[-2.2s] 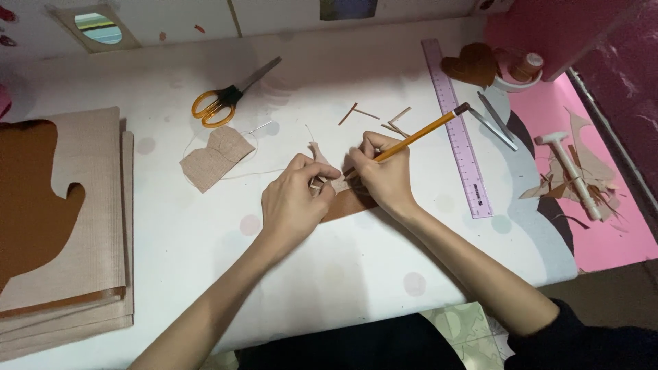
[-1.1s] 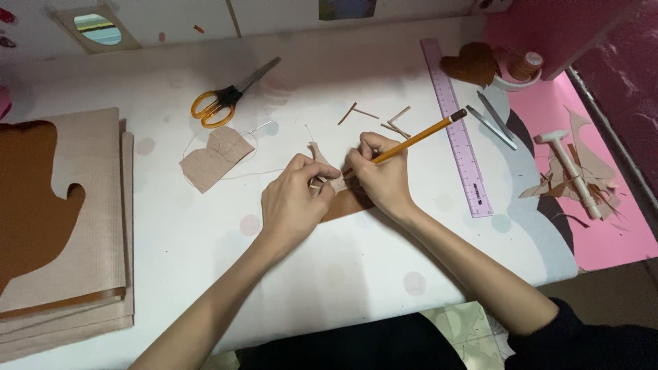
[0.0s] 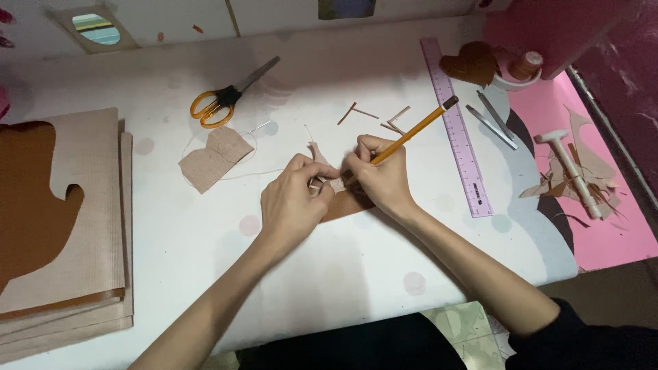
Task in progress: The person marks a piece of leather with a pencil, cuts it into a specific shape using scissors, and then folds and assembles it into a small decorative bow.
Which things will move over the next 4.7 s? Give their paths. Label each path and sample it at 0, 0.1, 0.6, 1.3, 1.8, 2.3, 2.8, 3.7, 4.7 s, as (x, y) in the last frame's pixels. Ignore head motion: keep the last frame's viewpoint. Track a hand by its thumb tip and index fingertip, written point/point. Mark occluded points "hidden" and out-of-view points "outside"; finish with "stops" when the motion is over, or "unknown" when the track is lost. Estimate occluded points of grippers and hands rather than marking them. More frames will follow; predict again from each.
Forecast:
yellow pencil: (401, 141) (400, 141) (400, 141) (426, 130) (426, 129) (422, 129) (445, 70) (522, 143) (522, 143)
beige leather scrap with cutouts: (326, 175) (326, 175) (326, 175) (329, 172) (332, 169) (327, 166) (320, 161) (322, 156) (321, 154)
left hand: (324, 188)/(335, 181) (324, 187)/(335, 180) (324, 188)/(335, 180) (327, 193)/(338, 184) (327, 186)/(340, 179) (322, 179)/(333, 172) (316, 169)/(327, 161) (315, 167)/(322, 154) (234, 125)/(234, 110)
right hand: (353, 160)/(363, 173) (349, 161)/(362, 174) (346, 162)/(360, 178) (365, 128)/(393, 144) (369, 123)/(391, 134) (370, 121)/(387, 135) (458, 72)/(426, 99) (430, 129)/(432, 121) (330, 138)/(325, 136)

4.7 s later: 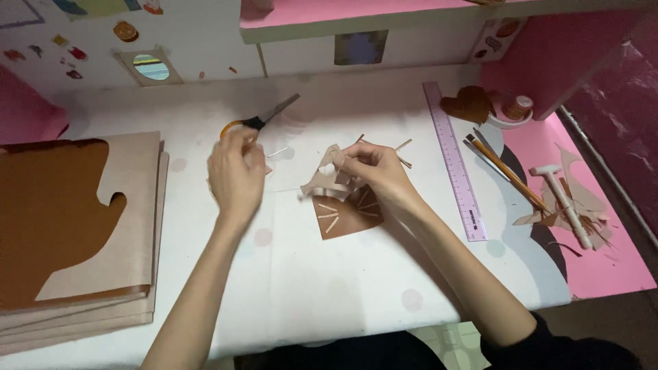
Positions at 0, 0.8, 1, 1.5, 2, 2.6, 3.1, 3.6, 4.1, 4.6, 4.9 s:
yellow pencil: (506, 174) (506, 174) (506, 174) (506, 174) (506, 174) (506, 174) (506, 174) (506, 174) (506, 174) (501, 170) (509, 160)
orange-handled scissors: (255, 123) (230, 142) (223, 125) (222, 118) (238, 136) (310, 157) (298, 148) (207, 143) stops
beige leather scrap with cutouts: (329, 177) (328, 173) (328, 176) (329, 178) (331, 172) (345, 150) (343, 151) (322, 179) (328, 192) (338, 205) (335, 207)
left hand: (256, 149)/(256, 137) (214, 166)/(215, 164) (216, 153)/(214, 149) (235, 135)/(227, 124) (269, 140)/(249, 138) (324, 182)/(311, 168) (293, 172)/(288, 156) (209, 154)/(204, 149) (330, 191)/(331, 173) (343, 210)/(338, 205) (339, 210)/(336, 205)
right hand: (337, 163)/(333, 161) (336, 163)/(333, 161) (336, 165)/(333, 160) (336, 171)/(332, 165) (337, 160)/(334, 158) (349, 146)/(353, 150) (355, 149)/(358, 148) (333, 180)/(331, 181) (371, 161)/(370, 153) (495, 183)/(524, 178) (510, 171)/(527, 182)

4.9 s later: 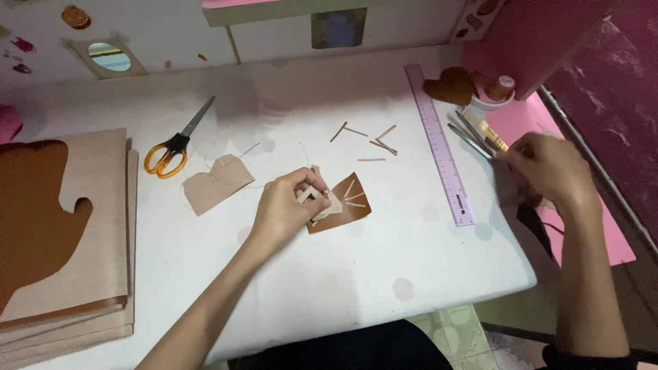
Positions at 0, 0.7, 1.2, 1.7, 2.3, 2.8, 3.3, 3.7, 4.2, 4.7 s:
yellow pencil: (496, 142) (376, 161) (393, 171) (377, 129) (347, 134) (395, 133) (415, 158) (409, 163) (396, 168) (394, 170)
beige leather scrap with cutouts: (322, 199) (318, 197) (322, 192) (312, 167) (325, 199) (322, 206) (324, 204) (327, 208) stops
left hand: (326, 202)/(322, 196) (325, 201)/(322, 193) (316, 186)/(318, 178) (297, 168)/(296, 145) (328, 189)/(335, 183) (315, 197)/(320, 194) (319, 192)/(327, 192) (326, 204)/(330, 199) (323, 206)/(325, 203) (325, 207)/(323, 203)
right hand: (496, 153)/(513, 163) (344, 152)/(352, 164) (346, 149)/(349, 167) (349, 143)/(328, 159) (332, 161)/(340, 178) (383, 122)/(369, 170) (348, 151)/(369, 153) (344, 161)/(364, 173) (345, 177)/(356, 194) (346, 177)/(356, 195)

